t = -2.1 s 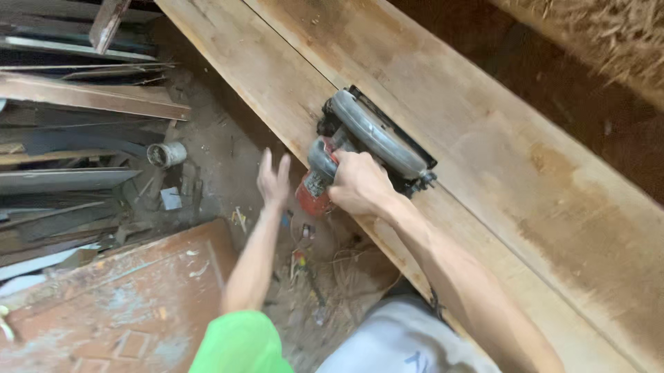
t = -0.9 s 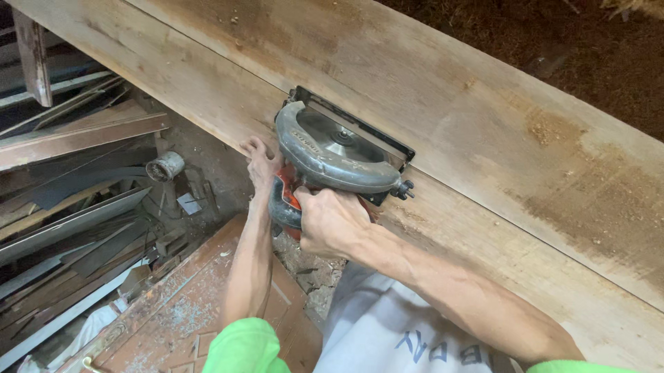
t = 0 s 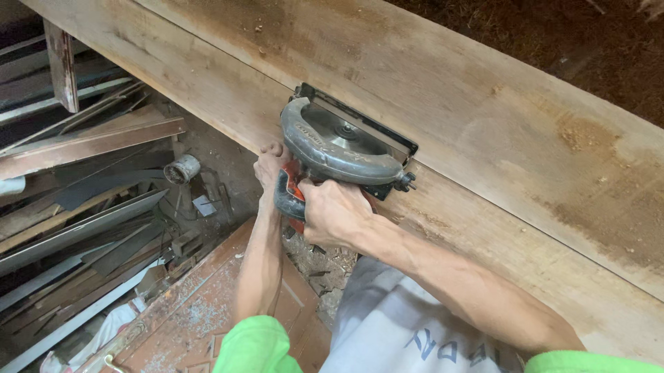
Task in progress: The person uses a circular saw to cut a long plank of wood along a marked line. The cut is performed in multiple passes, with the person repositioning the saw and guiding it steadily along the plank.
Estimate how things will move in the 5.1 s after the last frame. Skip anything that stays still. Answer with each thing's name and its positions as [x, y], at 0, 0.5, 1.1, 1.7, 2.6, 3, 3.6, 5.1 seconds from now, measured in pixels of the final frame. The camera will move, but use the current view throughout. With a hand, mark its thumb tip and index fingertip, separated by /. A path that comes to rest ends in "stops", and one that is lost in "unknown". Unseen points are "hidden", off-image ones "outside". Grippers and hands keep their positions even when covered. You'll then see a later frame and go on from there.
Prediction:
circular saw with grey guard and red motor: [339, 154] [336, 151] [330, 150] [321, 149] [310, 141] [306, 139] [293, 133] [273, 120]
left hand: [293, 150]/[286, 155] [291, 151]/[282, 153] [285, 139]/[258, 127] [280, 138]/[255, 126] [273, 133]/[249, 120] [269, 132]/[245, 118] [265, 131]/[242, 114] [255, 117]/[240, 97]
right hand: [298, 221]/[310, 200] [296, 216]/[305, 196] [295, 217]/[303, 196] [296, 215]/[295, 194] [285, 209]/[286, 190] [278, 208]/[282, 189] [266, 199]/[268, 181] [250, 185]/[245, 166]

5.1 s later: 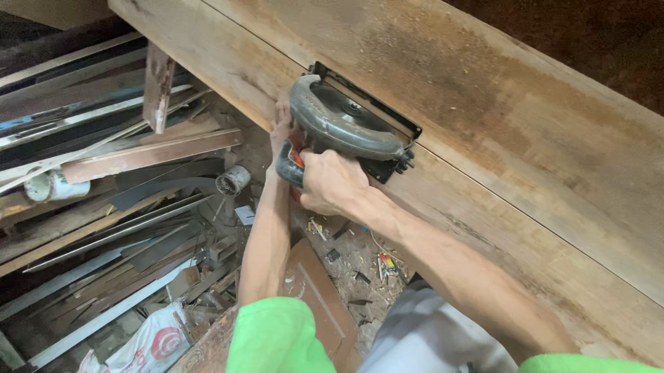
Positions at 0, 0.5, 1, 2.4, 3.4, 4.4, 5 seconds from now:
circular saw with grey guard and red motor: [342, 128] [322, 127] [307, 122] [360, 163] [327, 130] [285, 82] [275, 68]
left hand: [304, 120]/[293, 99] [300, 121]/[292, 96] [288, 110]/[277, 85] [315, 142]/[306, 118] [296, 118]/[293, 98] [273, 95]/[270, 79] [273, 90]/[271, 76]
right hand: [311, 191]/[306, 170] [294, 185]/[287, 165] [282, 181]/[272, 154] [319, 232]/[324, 209] [293, 198]/[291, 173] [250, 149]/[254, 130] [241, 133]/[246, 118]

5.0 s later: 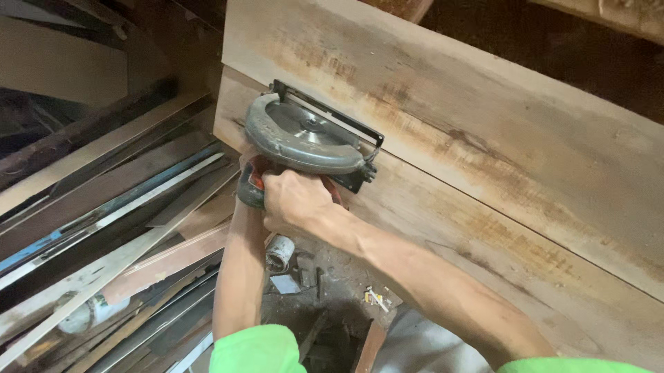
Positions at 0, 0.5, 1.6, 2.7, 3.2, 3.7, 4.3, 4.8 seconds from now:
circular saw with grey guard and red motor: [304, 144] [302, 135] [291, 134] [300, 140] [299, 136] [303, 134] [301, 136] [294, 134]
left hand: [278, 151]/[274, 137] [278, 148]/[273, 134] [279, 150]/[274, 137] [270, 137]/[235, 118] [271, 133]/[237, 118] [276, 133]/[234, 119] [273, 135]/[234, 119] [267, 132]/[232, 122]
right hand: [276, 214]/[276, 196] [267, 200]/[270, 183] [256, 193]/[259, 178] [269, 202]/[271, 181] [272, 205]/[272, 182] [270, 203]/[276, 179] [273, 207]/[275, 184] [272, 208]/[270, 179]

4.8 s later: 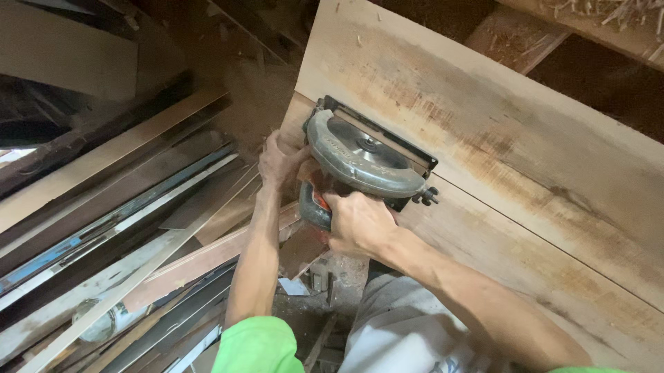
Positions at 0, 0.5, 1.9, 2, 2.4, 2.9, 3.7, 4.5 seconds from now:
circular saw with grey guard and red motor: [361, 164] [357, 161] [347, 156] [346, 156] [347, 157] [344, 155] [340, 152] [338, 150]
left hand: [313, 148]/[274, 130] [309, 148]/[275, 133] [304, 144]/[288, 145] [303, 145]/[288, 145] [305, 148]/[290, 149] [303, 149]/[294, 153] [304, 153]/[298, 157] [304, 154]/[300, 156]
right hand: [331, 236]/[329, 204] [331, 232]/[327, 204] [308, 225]/[313, 202] [307, 225]/[314, 203] [314, 226]/[316, 202] [324, 224]/[318, 200] [321, 223]/[313, 198] [312, 220]/[307, 196]

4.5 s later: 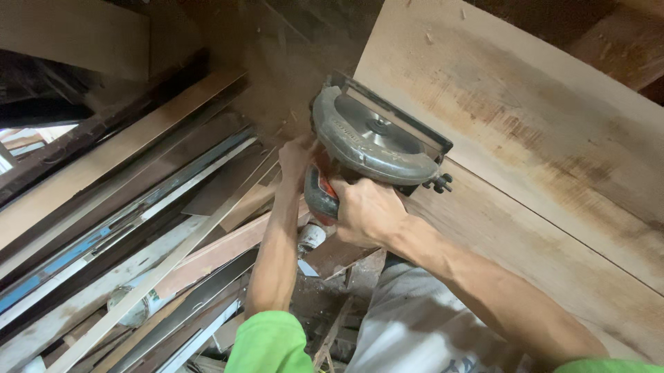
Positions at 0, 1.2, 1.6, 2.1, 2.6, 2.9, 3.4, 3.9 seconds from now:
circular saw with grey guard and red motor: [370, 146] [352, 140] [338, 148] [297, 147] [290, 161] [380, 174] [478, 172] [490, 157]
narrower long wooden plank: [576, 294] [576, 294] [576, 294] [576, 294] [576, 294] [576, 294] [519, 251] [506, 243]
left hand: [319, 138]/[313, 139] [311, 149]/[312, 148] [312, 166]/[310, 164] [265, 157]/[281, 161] [205, 182]/[220, 173] [273, 144]/[271, 138] [334, 92]/[335, 90] [334, 86]/[331, 82]
right hand: [339, 218]/[334, 192] [338, 213]/[323, 187] [323, 214]/[313, 190] [289, 201]/[276, 176] [304, 205]/[297, 175] [375, 216]/[383, 196] [463, 223]/[474, 193] [468, 210]/[481, 179]

